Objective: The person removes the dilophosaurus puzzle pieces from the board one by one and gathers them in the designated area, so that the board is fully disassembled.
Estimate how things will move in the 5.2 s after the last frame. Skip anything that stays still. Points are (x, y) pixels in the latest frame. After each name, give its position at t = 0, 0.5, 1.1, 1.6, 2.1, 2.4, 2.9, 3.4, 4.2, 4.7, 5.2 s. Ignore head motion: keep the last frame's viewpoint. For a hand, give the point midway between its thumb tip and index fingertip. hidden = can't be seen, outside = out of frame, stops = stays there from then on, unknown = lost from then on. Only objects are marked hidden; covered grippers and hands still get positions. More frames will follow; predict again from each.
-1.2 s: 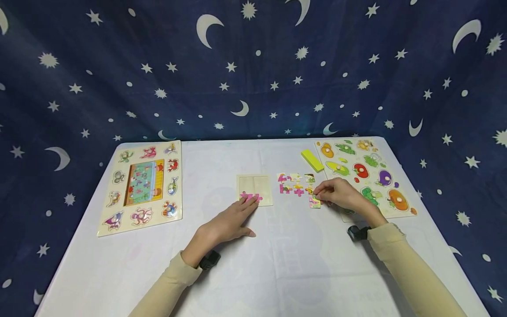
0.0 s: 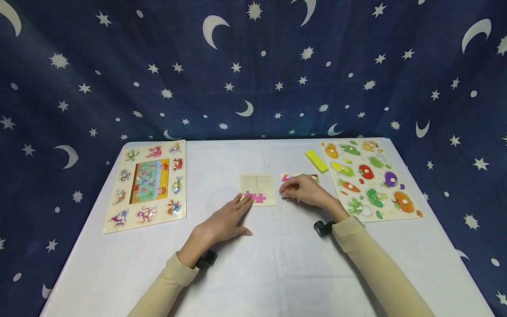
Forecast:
pink puzzle piece: (259, 198) (259, 198) (258, 198) (258, 197) (261, 195) (273, 193) (292, 197) (303, 202) (301, 202) hidden hidden
right hand: (284, 194) (270, 195) (263, 197) (264, 196) (269, 192) (280, 190) (299, 195) (311, 198) (294, 195) (271, 194) (254, 194)

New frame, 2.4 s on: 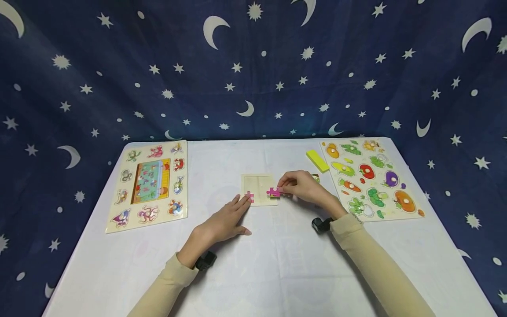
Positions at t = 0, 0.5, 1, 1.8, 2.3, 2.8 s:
pink puzzle piece: (273, 193) (293, 197) (303, 202) (302, 202) hidden hidden
left hand: (252, 217) (252, 217) (252, 217) (247, 213) (246, 204) unknown
right hand: (281, 190) (300, 194) (311, 198) (294, 194) (271, 194) (255, 194)

